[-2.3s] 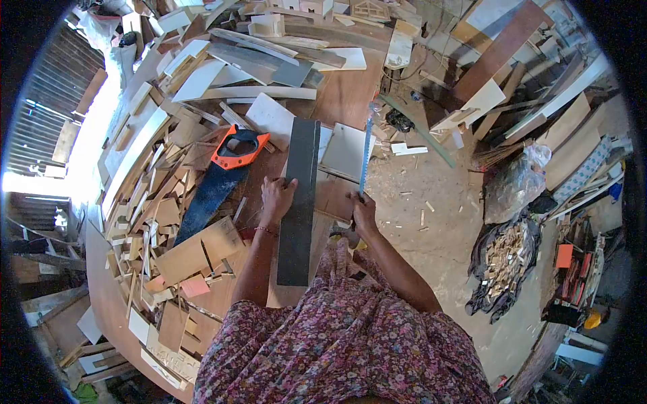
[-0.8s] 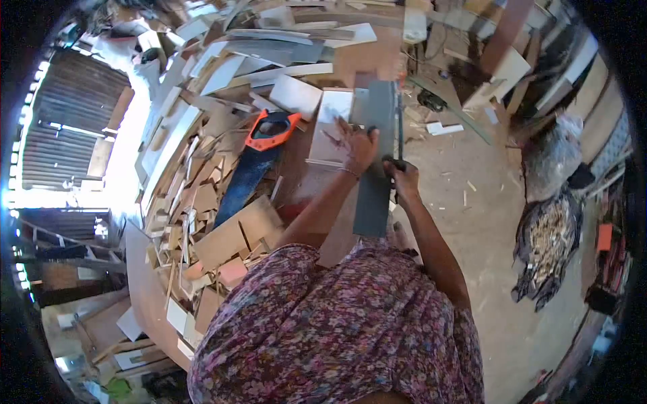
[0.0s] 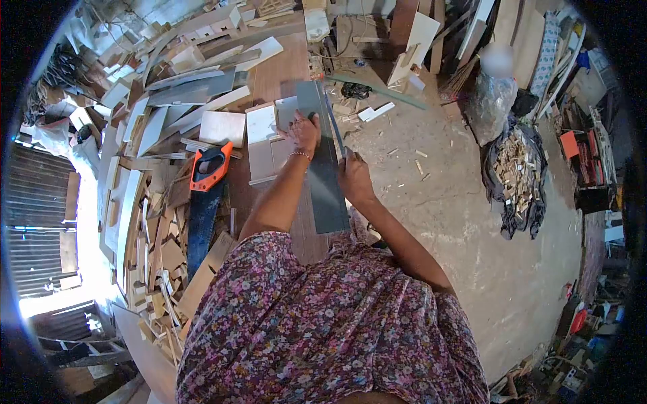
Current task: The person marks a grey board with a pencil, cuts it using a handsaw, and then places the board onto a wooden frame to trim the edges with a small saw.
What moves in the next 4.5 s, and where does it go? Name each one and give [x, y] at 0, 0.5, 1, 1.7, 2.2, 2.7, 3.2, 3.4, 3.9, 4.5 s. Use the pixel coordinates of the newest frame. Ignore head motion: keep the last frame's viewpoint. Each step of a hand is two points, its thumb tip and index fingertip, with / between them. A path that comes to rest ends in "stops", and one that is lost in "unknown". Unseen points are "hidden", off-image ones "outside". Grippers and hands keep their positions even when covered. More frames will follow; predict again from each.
long grey board: [319, 157] [319, 155] [322, 155] [321, 156] [320, 156] [321, 154] [316, 134] [317, 134] [317, 126] [318, 126]
small hacksaw with black handle: [333, 125] [335, 132] [335, 133] [333, 137] [330, 143] [335, 147] [327, 139] [328, 139] [330, 133] [331, 134]
right hand: [344, 160]/[345, 152] [346, 171]/[353, 153] [346, 176]/[345, 162] [345, 181]/[345, 160] [344, 197]/[347, 179] [344, 194]/[351, 186] [328, 166]/[337, 163] [332, 159]/[342, 161] [342, 164]/[346, 165] [337, 160]/[340, 164]

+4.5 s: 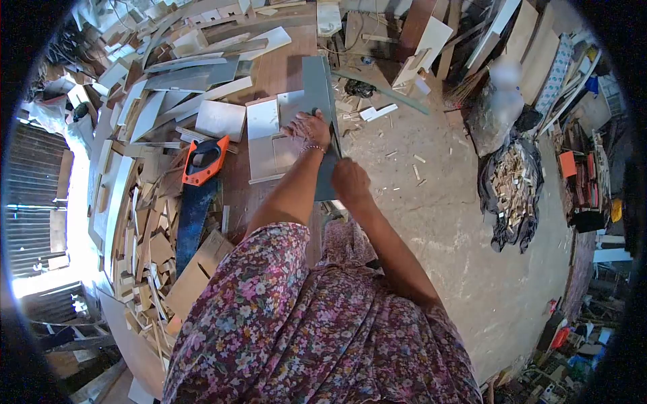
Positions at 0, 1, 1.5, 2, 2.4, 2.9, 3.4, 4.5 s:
left hand: [317, 112]/[302, 118] [315, 111]/[301, 119] [310, 112]/[297, 118] [312, 112]/[302, 121] [311, 112]/[303, 122] [314, 119]/[301, 111] [318, 131]/[312, 115] [318, 129]/[310, 116]
right hand: [339, 167]/[342, 171] [335, 154]/[338, 156] [334, 149]/[337, 154] [335, 161]/[337, 161] [333, 148]/[336, 151] [337, 159]/[339, 163] [343, 165]/[348, 166] [340, 162]/[344, 166]

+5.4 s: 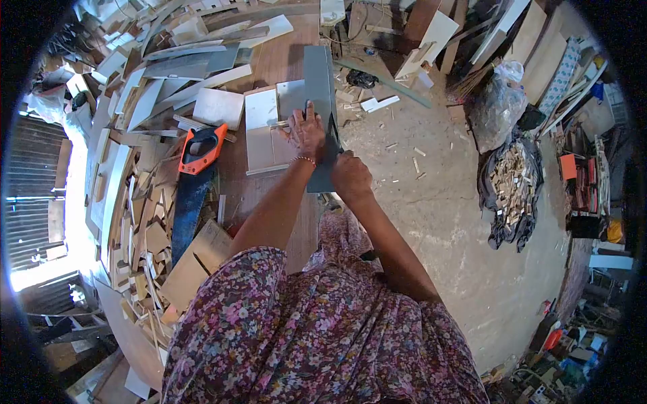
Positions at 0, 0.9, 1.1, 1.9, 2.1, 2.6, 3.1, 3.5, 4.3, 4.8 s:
small hacksaw with black handle: [335, 131] [337, 134] [335, 123] [339, 132] [340, 130] [340, 126] [340, 122] [340, 122] [339, 116] [337, 107]
right hand: [338, 160]/[344, 162] [344, 168]/[347, 171] [336, 149]/[339, 150] [336, 163]/[348, 169] [336, 164]/[349, 169] [333, 159]/[343, 163] [342, 150]/[343, 158] [340, 159]/[342, 167] [341, 150]/[345, 142] [336, 126]/[339, 132]

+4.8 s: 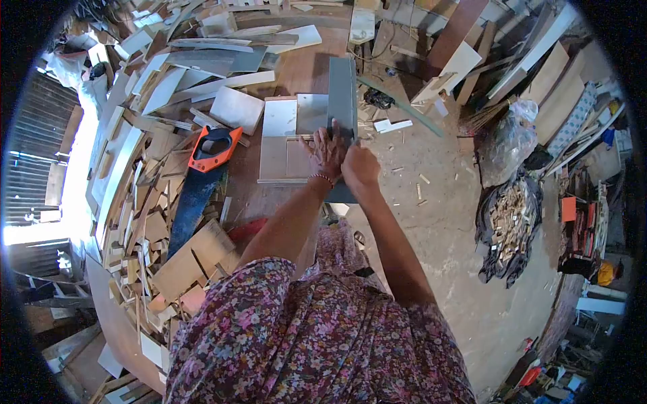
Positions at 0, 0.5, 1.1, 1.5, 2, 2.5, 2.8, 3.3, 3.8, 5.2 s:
long grey board: [343, 127] [335, 126] [337, 122] [329, 123] [326, 130] [317, 126] [313, 124] [318, 124] [315, 126] [309, 109]
small hacksaw with black handle: [355, 131] [351, 139] [352, 138] [345, 137] [338, 143] [330, 135] [326, 132] [331, 132] [331, 134] [323, 110]
wooden frame with white panels: [296, 138] [296, 138] [296, 138] [296, 138] [296, 138] [296, 138] [296, 138] [296, 138] [284, 147] [286, 139]
left hand: [340, 144]/[332, 121] [336, 138]/[324, 117] [334, 137]/[324, 117] [325, 138]/[309, 120] [319, 145]/[303, 131] [313, 140]/[297, 137] [309, 137]/[292, 136] [314, 138]/[300, 139] [295, 159]/[292, 144] [282, 143]/[270, 121]
right hand: [351, 150]/[353, 156] [352, 174]/[354, 177] [353, 173]/[360, 161] [338, 178]/[348, 158] [328, 177]/[343, 154] [321, 176]/[332, 149] [315, 174]/[327, 149] [327, 167]/[336, 146] [327, 166]/[332, 143] [318, 151]/[329, 124]

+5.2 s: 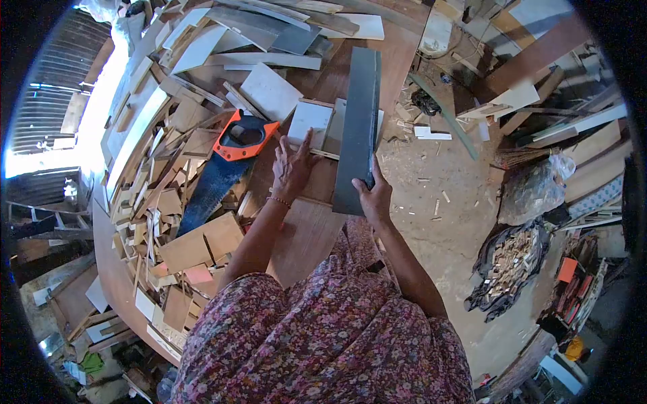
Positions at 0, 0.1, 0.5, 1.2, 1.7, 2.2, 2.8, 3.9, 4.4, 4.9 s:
long grey board: [359, 129] [352, 122] [355, 114] [365, 135] [363, 137] [363, 133] stops
small hacksaw with black handle: [374, 136] [367, 127] [370, 119] [378, 150] [378, 153] [379, 171] [378, 142] [378, 154] [376, 160] [378, 166]
wooden frame with white panels: [326, 154] [320, 148] [320, 138] [315, 136] stops
left hand: [320, 157]/[312, 131] [314, 151]/[305, 125] [318, 144]/[305, 118] [361, 166]/[353, 144] [366, 145]/[356, 126] [363, 140]/[351, 122] [363, 141]/[355, 121] [362, 140]/[353, 121] stops
right hand: [356, 180]/[376, 153] [353, 172]/[370, 145] [356, 158]/[372, 133] [364, 187]/[380, 167] [366, 186]/[381, 170] [363, 211]/[384, 190] [365, 176]/[368, 174] [374, 187]/[375, 186] [374, 190]/[377, 189] [375, 201]/[379, 199]

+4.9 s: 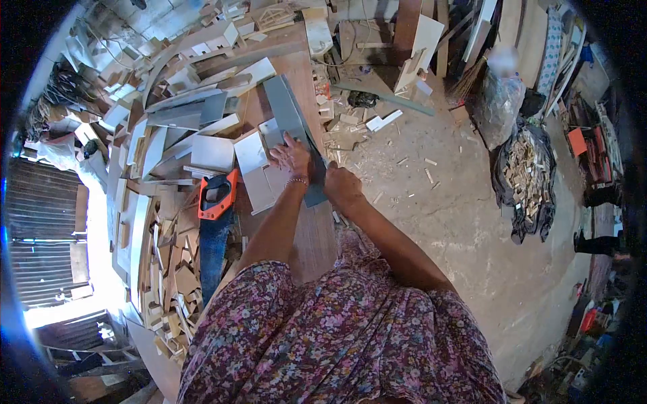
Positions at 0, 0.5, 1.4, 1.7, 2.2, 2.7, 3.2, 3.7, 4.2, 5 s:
long grey board: [294, 139] [294, 140] [294, 138] [293, 139] [293, 139] [295, 139] [293, 140] [293, 139] [307, 130] [397, 65]
small hacksaw with black handle: [315, 148] [316, 152] [309, 138] [314, 144] [315, 145] [317, 148] [311, 139] [317, 149] [333, 143] [453, 134]
left hand: [297, 142]/[284, 133] [304, 149]/[291, 137] [303, 150]/[290, 135] [304, 151]/[290, 135] [301, 150]/[288, 136] [302, 150]/[288, 136] [302, 149]/[289, 136] [302, 148]/[282, 137] [307, 131]/[303, 131] [399, 106]/[392, 88]
right hand: [332, 176]/[336, 173] [328, 180]/[330, 178] [312, 151]/[317, 151] [323, 166]/[327, 165] [326, 164]/[330, 165] [330, 171]/[334, 172] [317, 159]/[322, 157] [332, 172]/[336, 166] [348, 171]/[355, 171] [469, 194]/[475, 181]

